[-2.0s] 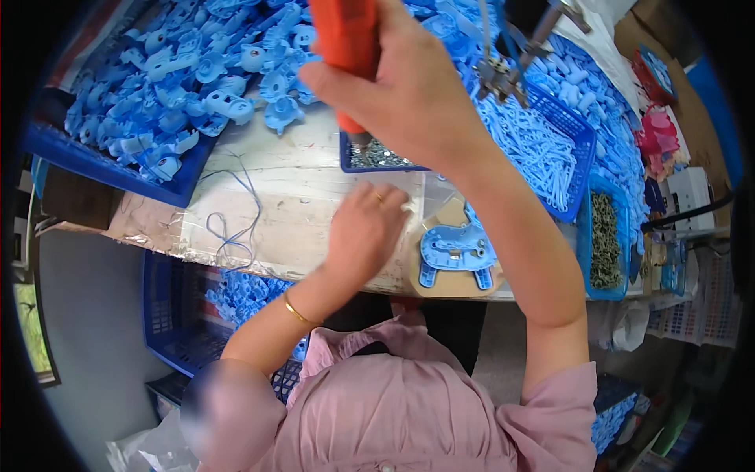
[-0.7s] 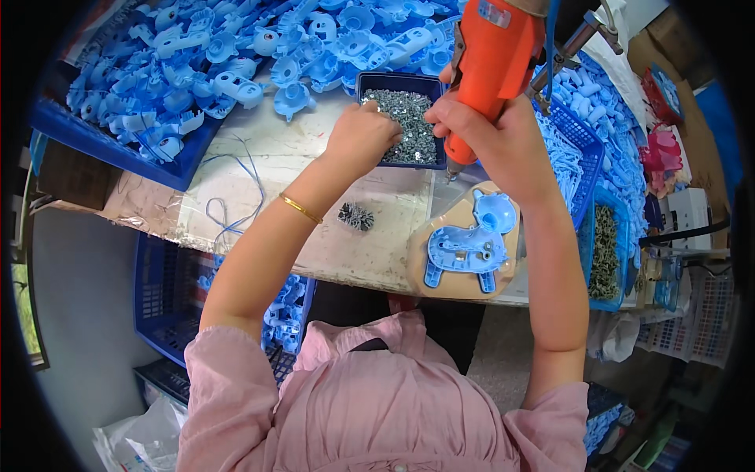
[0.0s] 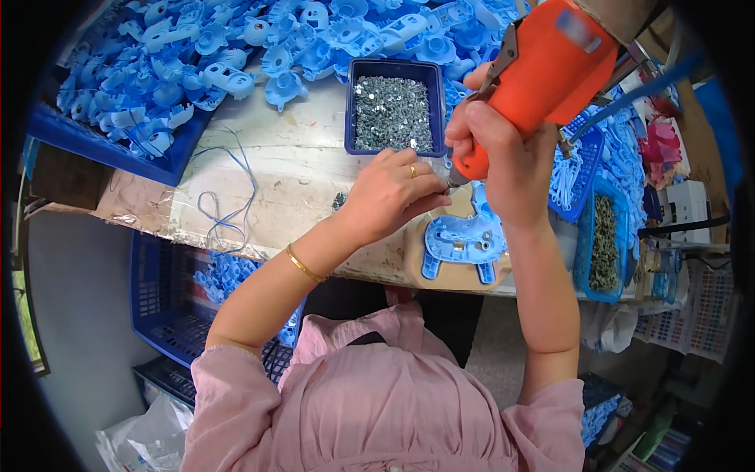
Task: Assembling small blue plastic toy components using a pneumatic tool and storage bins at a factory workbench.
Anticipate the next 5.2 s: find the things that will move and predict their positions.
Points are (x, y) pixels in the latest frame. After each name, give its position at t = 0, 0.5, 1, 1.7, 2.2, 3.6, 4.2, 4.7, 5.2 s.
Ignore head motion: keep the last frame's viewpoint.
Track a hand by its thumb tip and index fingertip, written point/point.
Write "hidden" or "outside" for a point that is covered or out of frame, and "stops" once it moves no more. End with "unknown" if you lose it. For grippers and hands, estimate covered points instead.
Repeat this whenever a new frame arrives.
orange electric screwdriver: (537, 80) (526, 144) (523, 163) (532, 112) (342, 23) stops
black pneumatic screwdriver with hoses: (566, 28) (566, 28) (566, 28) (582, 69) (591, 100) (629, 203) (622, 176) (620, 157) (614, 11)
blue cat-shaped toy shell: (466, 236) (461, 240) (462, 245) (463, 236) (484, 234) (486, 232) (483, 240) (483, 226) (346, 309)
left hand: (445, 204)/(435, 194) (443, 245)/(438, 192) (449, 264)/(447, 206) (428, 260)/(424, 212) (458, 273)/(469, 247) (472, 263)/(481, 255) (475, 271)/(481, 232) (469, 263)/(470, 245) (300, 342)/(289, 323)
right hand: (473, 107)/(464, 80) (461, 172)/(461, 146) (464, 180)/(464, 167) (505, 191)/(521, 115) (632, 20)/outside (703, 132)/(665, 69) (638, 140)/(637, 108) (619, 130)/(627, 126) (621, 142)/(619, 132)

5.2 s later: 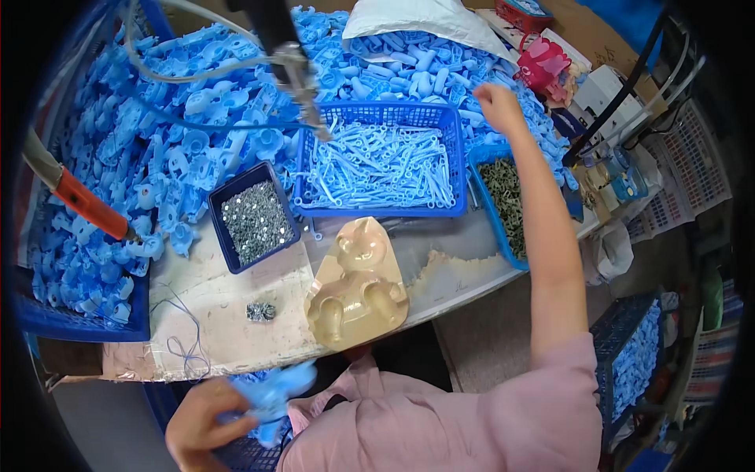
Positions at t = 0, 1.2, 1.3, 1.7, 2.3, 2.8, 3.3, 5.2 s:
blue toy leg piece: hidden (431, 269) (423, 279) (346, 290) (319, 315) (319, 327) (330, 310) (333, 320)
blue toy leg piece: hidden hidden hidden hidden (489, 111) (493, 129) (376, 297) hidden
left hand: (255, 426)/(246, 415) (435, 313)/(440, 282) (423, 316)/(425, 288) (352, 326)/(345, 297) (320, 348)/(317, 327) (319, 359)/(317, 339) (343, 347)/(339, 328) (339, 333)/(312, 280)
right hand: (481, 97)/(474, 89) (444, 278)/(439, 270) (451, 258)/(444, 247) (466, 73)/(464, 52) (495, 115)/(496, 107) (508, 138)/(503, 126) (400, 322)/(384, 321) (378, 312)/(359, 305)

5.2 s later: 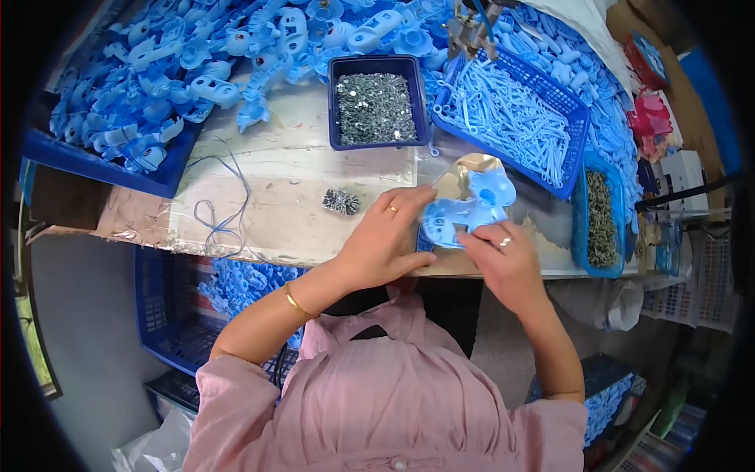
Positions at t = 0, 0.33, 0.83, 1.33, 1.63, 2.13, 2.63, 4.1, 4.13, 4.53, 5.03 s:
thin blue plastic link rod: hidden hidden hidden hidden (504, 204) (487, 247) (479, 242) (462, 223) (460, 223) stops
small metal spring: hidden hidden hidden hidden hidden hidden (597, 219) (490, 219) (488, 219) (478, 219) (471, 224)
left hand: (425, 257)/(429, 191) (423, 259)/(431, 196) (422, 259)/(444, 215) (422, 260)/(446, 221) (464, 243)/(467, 197) (478, 259)/(484, 255) (474, 251)/(479, 251) (455, 241)/(461, 202) (448, 241)/(456, 201) (436, 231)/(438, 206) (437, 229)/(436, 220)
right hand: (476, 251)/(467, 236) (468, 252)/(451, 235) (486, 203)/(479, 197) (533, 133)/(533, 127) (501, 206)/(497, 201) (592, 224)/(595, 223) (602, 222)/(595, 214) (489, 230)/(486, 213) (488, 229)/(485, 211) (477, 229)/(476, 214) (476, 233)/(472, 217)

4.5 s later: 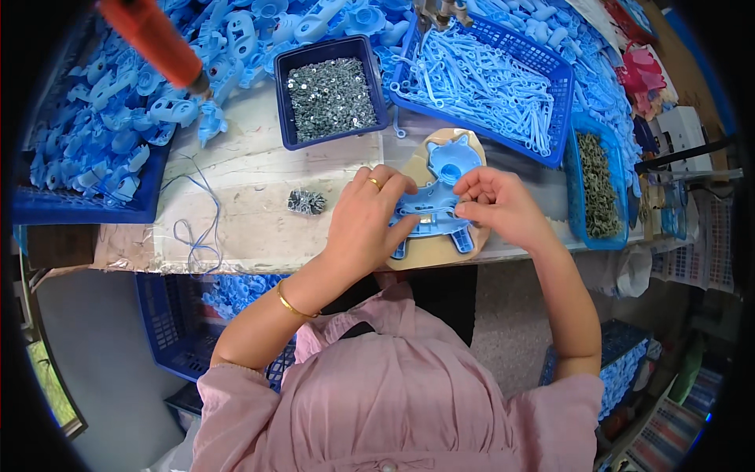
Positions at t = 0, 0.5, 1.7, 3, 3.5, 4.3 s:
orange electric screwdriver: (151, 38) hidden outside (480, 42) (478, 64) (457, 104)
blue cat-shaped toy shell: (434, 203) (441, 204) (412, 209) (412, 209) (415, 213) (417, 218)
left hand: (411, 218)/(410, 192) (412, 216)/(409, 206) (311, 123)/(305, 124) (399, 197)/(388, 192) (409, 218)/(395, 191) (416, 237)/(401, 183)
right hand: (457, 211)/(456, 194) (458, 215)/(451, 198) (253, 51)/(277, 1) (382, 105)/(360, 69) (381, 131)/(372, 92) (393, 141)/(393, 127)

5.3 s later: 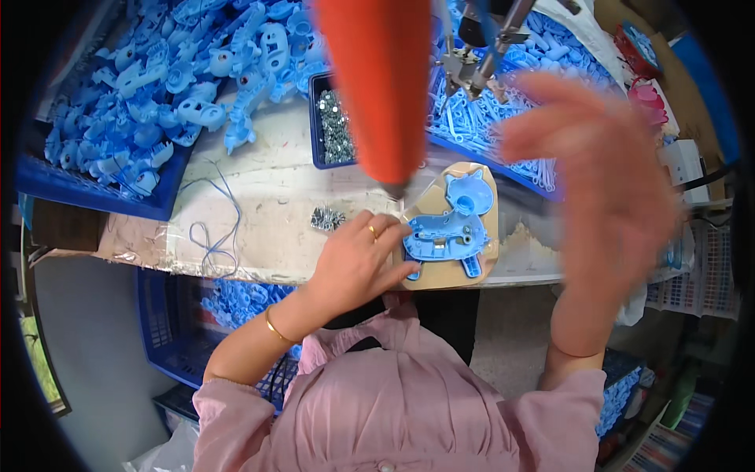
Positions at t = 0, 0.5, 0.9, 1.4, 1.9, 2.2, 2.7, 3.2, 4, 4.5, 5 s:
black pneumatic screwdriver with hoses: (486, 24) (552, 78) (600, 124) (596, 104) outside stops
blue cat-shaped toy shell: (448, 230) (462, 225) (462, 224) (468, 223) (264, 333) hidden hidden hidden hidden hidden hidden
blue toy leg piece: hidden hidden hidden hidden hidden (569, 114) (523, 248) (495, 267) (427, 244) (438, 261) (414, 247)
left hand: (410, 264)/(405, 229) (446, 272)/(451, 249) (448, 263)/(453, 249) (452, 265)/(456, 256) (245, 367)/(235, 341) (327, 331)/(323, 288) (508, 288)/(527, 242) (476, 298)/(496, 271) (413, 267)/(421, 241) (425, 284)/(435, 264) (403, 267)/(408, 245)
right hand: (466, 136)/(463, 86) outside (574, 122)/(573, 58) (647, 10)/outside (571, 124)/(576, 114) (567, 126)/(575, 110) (532, 258)/(524, 239) (601, 127)/(600, 121) (588, 106)/(591, 95) (545, 70)/(537, 56) (579, 77)/(576, 71)

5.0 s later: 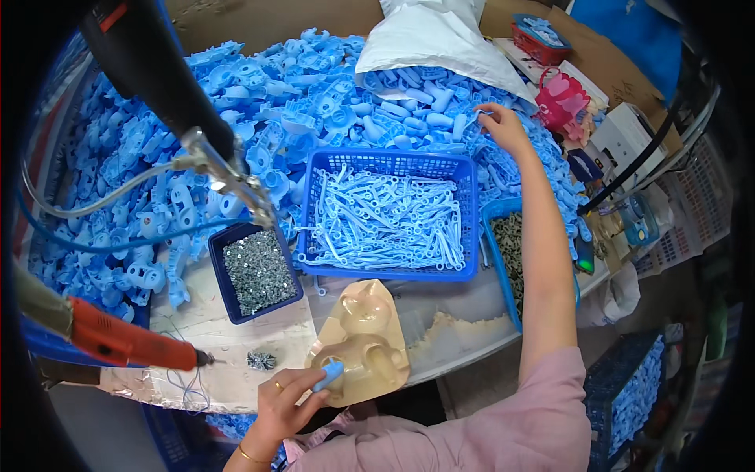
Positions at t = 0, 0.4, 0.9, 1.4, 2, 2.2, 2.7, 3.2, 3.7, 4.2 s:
right hand: (476, 117)/(472, 110) (445, 133)/(440, 119) (481, 154)/(486, 143) (391, 137)/(387, 122) (453, 134)/(456, 122) (420, 128)/(411, 114) (408, 140)/(403, 129) (429, 129)/(416, 115) (437, 142)/(420, 125) (490, 129)/(486, 102)

